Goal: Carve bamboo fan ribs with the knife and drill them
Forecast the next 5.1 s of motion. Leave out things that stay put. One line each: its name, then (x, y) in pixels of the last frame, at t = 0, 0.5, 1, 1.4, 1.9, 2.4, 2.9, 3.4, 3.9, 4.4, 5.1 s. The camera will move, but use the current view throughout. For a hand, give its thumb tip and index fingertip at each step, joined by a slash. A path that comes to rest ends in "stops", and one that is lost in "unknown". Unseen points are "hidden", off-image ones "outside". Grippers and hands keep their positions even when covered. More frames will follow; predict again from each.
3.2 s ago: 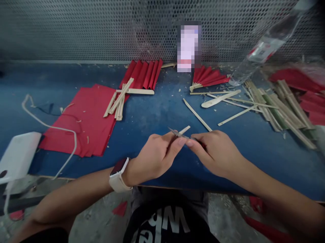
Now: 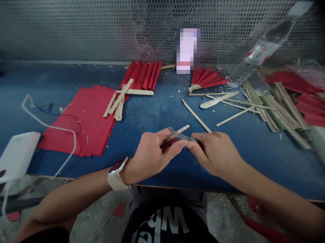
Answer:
red and black utility knife: (192, 140) (191, 140) (191, 140) (188, 141) (191, 143) (189, 141) (191, 141) (191, 142) (191, 141) (194, 139) (197, 129)
flat bamboo fan rib with tapered tip: (173, 136) (173, 136) (175, 136) (182, 140) (177, 143) (174, 136) (175, 137) (177, 139) (178, 136) (175, 134) (174, 130)
left hand: (187, 141)/(175, 150) (185, 141)/(178, 144) (186, 143)/(181, 140) (190, 147)/(183, 154) (194, 151)/(176, 159) (185, 141)/(176, 152) (184, 143)/(176, 153) (185, 142)/(179, 153) (189, 141)/(174, 154) (174, 135)/(171, 145) (173, 133)/(171, 135)
right hand: (182, 140)/(200, 151) (181, 140)/(200, 153) (182, 140)/(198, 153) (180, 142)/(187, 150) (182, 146)/(194, 153) (184, 144)/(195, 150) (184, 145)/(195, 150) (184, 146)/(196, 153) (182, 145)/(201, 154) (186, 146)/(201, 149) (182, 125)/(180, 132)

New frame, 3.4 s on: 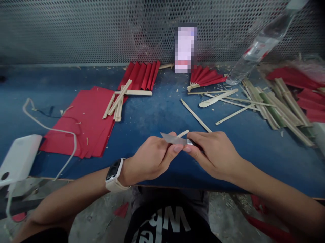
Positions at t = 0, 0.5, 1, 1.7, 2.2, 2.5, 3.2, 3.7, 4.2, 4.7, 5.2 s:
red and black utility knife: (188, 142) (188, 141) (191, 139) (194, 129) (197, 122) stops
flat bamboo fan rib with tapered tip: (174, 138) (175, 136) (172, 133) (172, 130) (175, 132) (175, 132) (176, 133) (175, 132) (176, 132) (175, 131) (177, 124)
left hand: (183, 141)/(178, 153) (185, 141)/(172, 154) (171, 135)/(169, 145) (171, 132)/(169, 135) (173, 135)/(171, 138) (173, 135)/(170, 138) (174, 136)/(170, 140) (174, 135)/(169, 138) (174, 134)/(172, 139) (173, 134)/(171, 139) (178, 131)/(186, 133)
right hand: (181, 145)/(194, 152) (179, 144)/(199, 153) (183, 146)/(199, 148) (180, 124)/(178, 131) (177, 127)/(177, 131) (177, 128)/(180, 133) (178, 128)/(177, 134) (175, 130)/(179, 133) (178, 128)/(177, 134) (178, 127)/(176, 135) (172, 145)/(170, 127)

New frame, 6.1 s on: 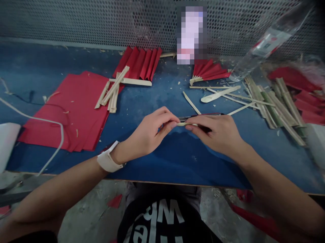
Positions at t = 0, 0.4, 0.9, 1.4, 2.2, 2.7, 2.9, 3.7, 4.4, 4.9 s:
flat bamboo fan rib with tapered tip: (188, 124) (187, 129) (184, 132) (184, 133) (184, 135) (187, 131) (211, 107) (238, 127) (236, 121) (236, 121)
left hand: (177, 123)/(179, 126) (178, 127)/(178, 131) (182, 129)/(180, 133) (186, 130)/(181, 136) (187, 131)/(181, 137) (181, 133)/(181, 135) (172, 115)/(172, 117) (178, 135)/(181, 134) (178, 135)/(178, 136) (177, 136)/(178, 138)
right hand: (186, 126)/(184, 125) (184, 130)/(184, 134) (184, 134)/(183, 139) (184, 135)/(185, 142) (182, 139)/(184, 143) (187, 131)/(187, 131) (192, 122)/(202, 127) (209, 127)/(217, 139) (205, 110)/(218, 133) (205, 109)/(217, 133)

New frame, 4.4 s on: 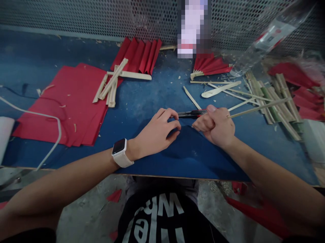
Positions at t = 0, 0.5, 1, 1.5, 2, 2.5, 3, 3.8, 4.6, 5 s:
flat bamboo fan rib with tapered tip: (237, 115) (237, 114) (237, 114) (231, 111) (239, 101) (227, 108) (219, 110) (212, 117) (204, 121) (231, 116)
left hand: (178, 130)/(178, 131) (177, 131)/(178, 133) (178, 131)/(178, 132) (178, 131)/(178, 132) (182, 130)/(184, 128) (188, 132)/(189, 131) (188, 128)/(191, 130) (191, 134)/(187, 132) (194, 137)/(186, 137) (193, 135)/(185, 128)
right hand: (207, 103)/(218, 127) (206, 102)/(218, 127) (208, 101)/(217, 128) (203, 99)/(214, 125) (239, 81)/(221, 117) (240, 82)/(222, 116) (210, 93)/(202, 121) (206, 99)/(203, 128) (197, 105)/(201, 130) (217, 102)/(204, 129)

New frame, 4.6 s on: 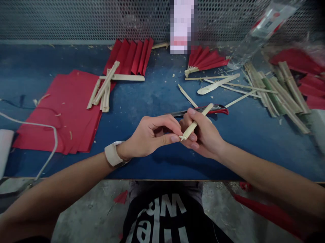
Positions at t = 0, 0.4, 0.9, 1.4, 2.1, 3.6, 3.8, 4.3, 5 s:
flat bamboo fan rib with tapered tip: (197, 122) (224, 114) (227, 116) (229, 114) (198, 129) (186, 127) (179, 126) (177, 126) (178, 123)
left hand: (185, 140)/(179, 139) (185, 137)/(178, 130) (178, 131)/(180, 132) (179, 128)/(178, 128) (176, 133)/(175, 134) (172, 127)/(167, 126) (172, 127)/(161, 133) (172, 127)/(157, 138) (174, 125)/(166, 131)
right hand: (187, 105)/(195, 131) (208, 100)/(197, 130) (207, 104)/(196, 132) (204, 103)/(193, 127) (181, 130)/(179, 124) (178, 127)/(174, 129) (178, 128)/(172, 128) (178, 127)/(173, 130) (179, 125)/(173, 127)

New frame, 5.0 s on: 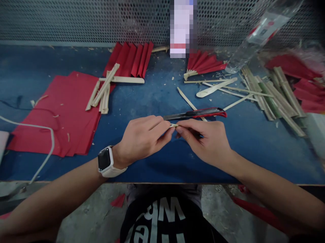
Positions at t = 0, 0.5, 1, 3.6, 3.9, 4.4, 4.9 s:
flat bamboo fan rib with tapered tip: (177, 126) (176, 127) (177, 129) (212, 125) (213, 118) (227, 123) (178, 102)
left hand: (173, 127)/(166, 133) (174, 132)/(165, 139) (176, 126)/(166, 141) unknown
right hand: (178, 128)/(172, 130) (177, 128)/(171, 132) (175, 133)/(172, 140) (179, 136)/(188, 137) (179, 135)/(187, 135) (180, 134)/(188, 136) (183, 84)/(175, 93)

